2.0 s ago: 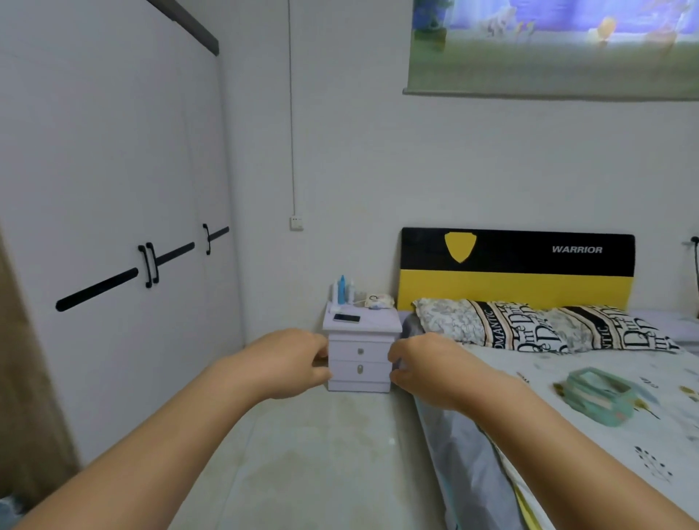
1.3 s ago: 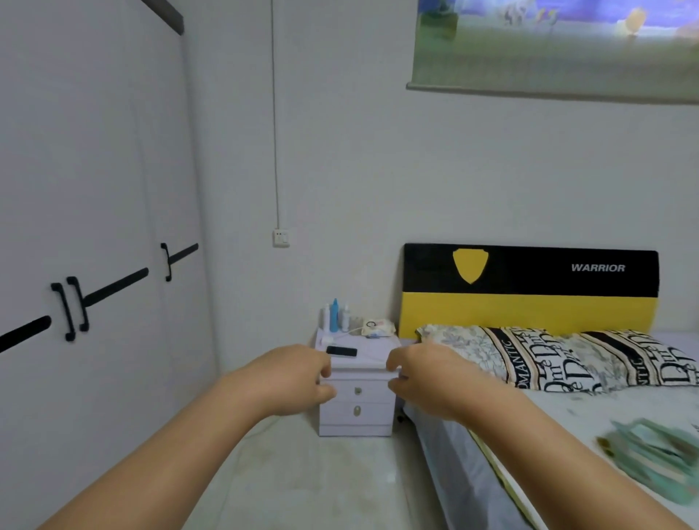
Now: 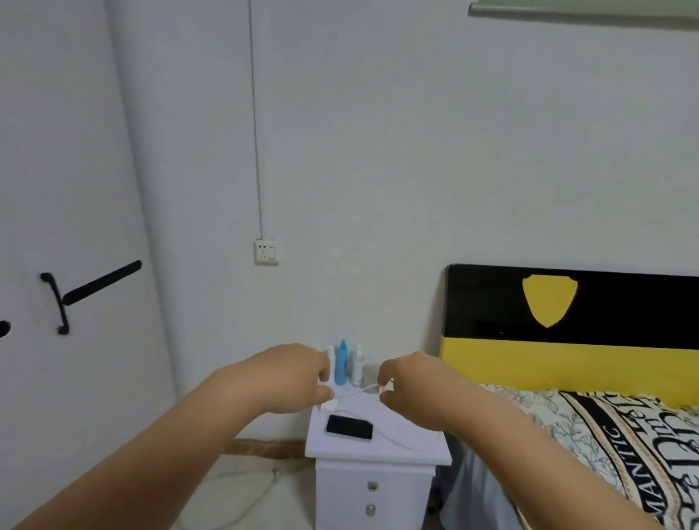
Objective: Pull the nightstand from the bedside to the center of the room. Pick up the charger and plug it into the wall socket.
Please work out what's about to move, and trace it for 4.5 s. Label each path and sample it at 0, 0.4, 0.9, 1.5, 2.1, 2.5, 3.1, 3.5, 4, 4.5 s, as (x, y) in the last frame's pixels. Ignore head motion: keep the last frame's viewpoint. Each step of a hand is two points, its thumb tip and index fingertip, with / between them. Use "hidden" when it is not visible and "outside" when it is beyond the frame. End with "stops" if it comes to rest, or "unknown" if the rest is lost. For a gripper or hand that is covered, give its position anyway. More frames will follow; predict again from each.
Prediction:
white charger plug: (329, 404) (329, 404) (329, 404) (329, 404) (329, 404) (329, 404) (328, 399) (327, 354) (306, 288) (266, 259)
white charging cable: (391, 438) (391, 438) (391, 438) (391, 438) (391, 438) (391, 438) (381, 444) (397, 379) (337, 334) (278, 299)
left hand: (337, 383)/(331, 370) (349, 324)/(344, 319) (322, 305)/(318, 298) (304, 308)/(304, 307) (303, 363)/(301, 368) (312, 385)/(313, 388) (312, 397)/(313, 396) (317, 364)/(318, 362) (297, 298)/(298, 296) (257, 275)/(258, 274)
right hand: (381, 383)/(376, 374) (391, 326)/(389, 325) (357, 306)/(356, 305) (328, 308)/(329, 310) (336, 368)/(336, 371) (333, 393)/(334, 391) (328, 401)/(329, 391) (320, 358)/(329, 348) (299, 288)/(306, 290) (264, 262)/(264, 268)

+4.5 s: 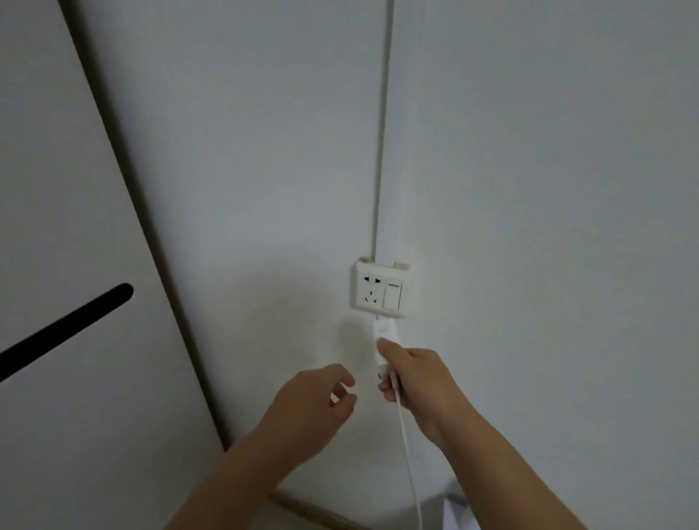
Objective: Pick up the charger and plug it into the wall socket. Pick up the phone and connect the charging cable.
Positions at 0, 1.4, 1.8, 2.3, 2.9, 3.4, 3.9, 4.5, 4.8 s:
white charger plug: (386, 339) (368, 289) (367, 290) (368, 291) (364, 292) (364, 292) hidden hidden hidden
white charging cable: (408, 459) (354, 360) (353, 340) (346, 359) (336, 435) (336, 435) (336, 435) outside outside
left hand: (357, 385)/(359, 374) (364, 289)/(371, 286) (362, 304)/(371, 280) (352, 298)/(368, 291) (335, 391)/(349, 415) outside outside outside outside
right hand: (377, 343)/(376, 365) (364, 301)/(366, 296) (357, 287)/(366, 286) (359, 296)/(369, 289) (379, 425)/(374, 433) outside outside outside outside

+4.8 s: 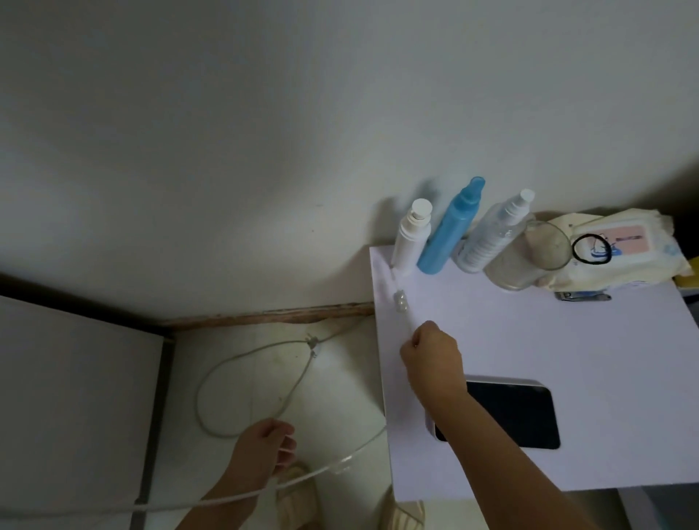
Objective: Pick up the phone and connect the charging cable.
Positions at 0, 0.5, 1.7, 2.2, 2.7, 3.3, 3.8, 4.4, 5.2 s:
white charging cable: (342, 463) (384, 384) (429, 327) (464, 342) (488, 340) (476, 346) (451, 412) (474, 503) (491, 487)
black smartphone: (502, 413) (502, 413) (491, 417) (540, 335) (561, 285) (557, 257) (528, 279) (492, 352) (502, 356)
left hand: (284, 431)/(295, 436) (378, 464)/(385, 515) (420, 317)/(435, 336) (438, 335)/(466, 369) (474, 331)/(512, 362) (462, 331)/(502, 372) (458, 349)/(490, 363) (445, 326)/(478, 324) (459, 335)/(494, 325)
right hand: (415, 339)/(411, 342) (425, 338)/(425, 341) (494, 431)/(502, 389) (529, 342)/(528, 318) (554, 282)/(563, 265) (537, 265)/(558, 225) (520, 285)/(523, 247) (516, 346)/(479, 342) (537, 357)/(491, 338)

